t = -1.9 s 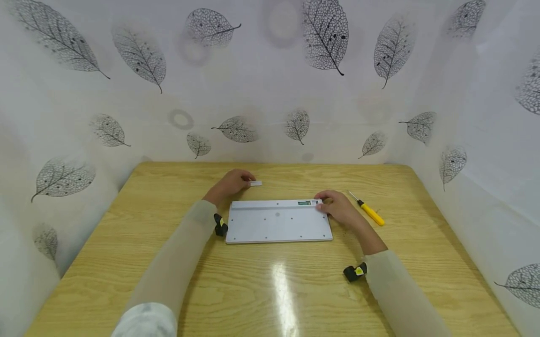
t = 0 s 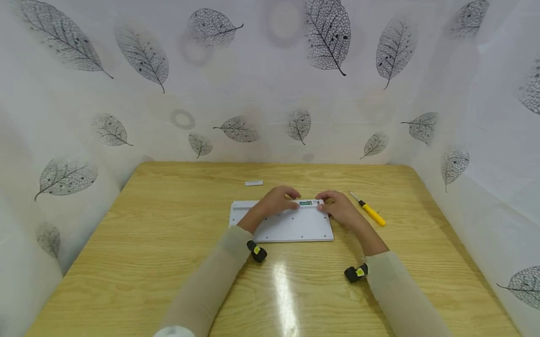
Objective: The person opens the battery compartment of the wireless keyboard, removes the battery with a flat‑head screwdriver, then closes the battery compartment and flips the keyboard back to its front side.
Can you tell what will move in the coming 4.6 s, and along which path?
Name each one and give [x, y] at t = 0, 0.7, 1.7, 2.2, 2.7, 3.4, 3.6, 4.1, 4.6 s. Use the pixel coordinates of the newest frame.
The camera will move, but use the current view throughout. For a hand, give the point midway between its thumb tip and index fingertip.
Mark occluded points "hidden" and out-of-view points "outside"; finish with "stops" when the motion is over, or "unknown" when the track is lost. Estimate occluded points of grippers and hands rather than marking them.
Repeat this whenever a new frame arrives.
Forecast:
yellow-handled flat-head screwdriver: [368, 210] [368, 210] [365, 208] [368, 200] [376, 191] [347, 179] [334, 177] [327, 182] [323, 185]
right hand: [317, 203] [357, 192] [371, 215] [375, 202] [381, 179] [353, 161] [341, 161] [332, 166] [326, 171]

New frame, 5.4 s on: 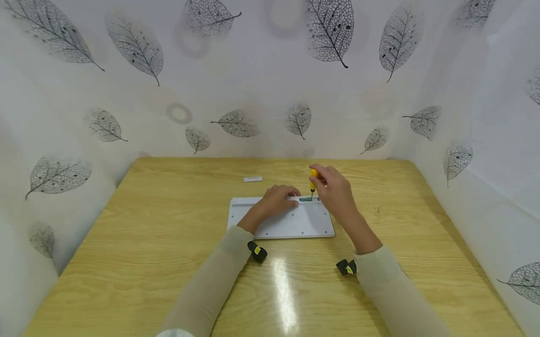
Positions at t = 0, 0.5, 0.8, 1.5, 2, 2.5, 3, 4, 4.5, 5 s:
yellow-handled flat-head screwdriver: [313, 183] [328, 183] [331, 184] [335, 187] [335, 187] [336, 187] [322, 187] [338, 168] [339, 164] [349, 176]
right hand: [311, 173] [335, 168] [341, 171] [345, 175] [347, 175] [347, 176] [338, 178] [350, 170] [348, 168] [356, 180]

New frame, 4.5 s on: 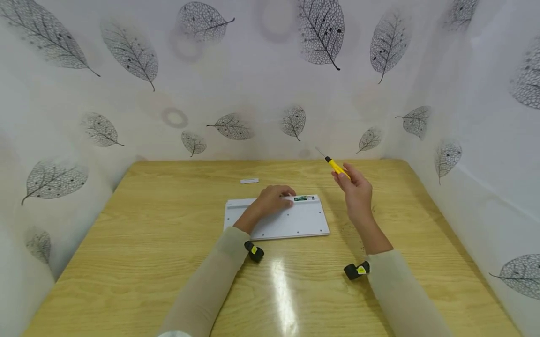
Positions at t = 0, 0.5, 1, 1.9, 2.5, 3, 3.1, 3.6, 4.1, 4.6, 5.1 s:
yellow-handled flat-head screwdriver: [333, 165] [343, 176] [368, 197] [368, 210] stops
right hand: [342, 169] [350, 180] [374, 200] [369, 215] [370, 218] [367, 218] [367, 218] [362, 197] [329, 197] [313, 197] [312, 199]

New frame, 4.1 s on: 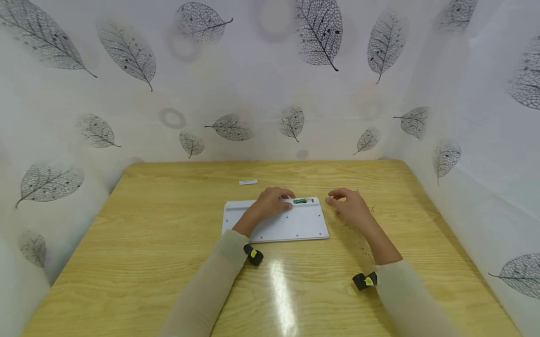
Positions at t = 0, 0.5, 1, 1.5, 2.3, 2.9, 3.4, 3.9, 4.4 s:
green battery: [300, 201] [300, 201] [300, 201] [300, 201] [301, 200] [301, 200] [301, 198] [297, 193] [288, 187]
left hand: [294, 201] [294, 202] [293, 201] [294, 202] [303, 203] [303, 203] [304, 200] [300, 194] [289, 188]
right hand: [328, 197] [312, 197] stops

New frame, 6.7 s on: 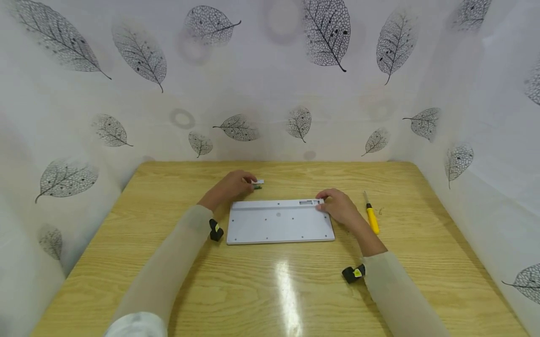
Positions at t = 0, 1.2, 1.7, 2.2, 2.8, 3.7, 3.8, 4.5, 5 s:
small white battery cover: [256, 182] [256, 181] [255, 181] [257, 179] [274, 184] [303, 195] [306, 197] [310, 201] [310, 202]
left hand: [255, 185] [254, 180] [253, 180] [256, 178] [274, 184] [302, 194] [305, 195] [314, 199] [313, 200]

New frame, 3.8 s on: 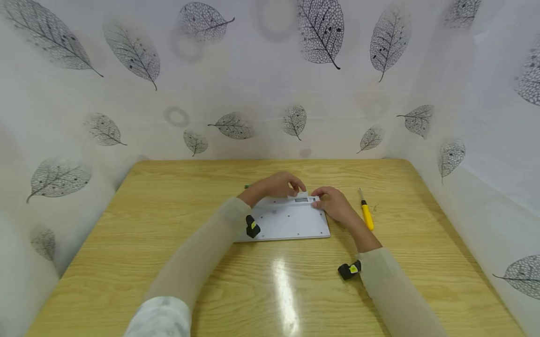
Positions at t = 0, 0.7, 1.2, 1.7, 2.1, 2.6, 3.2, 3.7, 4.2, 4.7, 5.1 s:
left hand: [301, 193] [309, 197] [308, 197] [307, 198] [306, 198] [306, 199] [305, 198] [305, 199] [306, 199] [315, 200] [321, 201]
right hand: [313, 200] [313, 199] [312, 200] [312, 200] [313, 200] [313, 200] [312, 200] [312, 200] [313, 200] [324, 208] [331, 221]

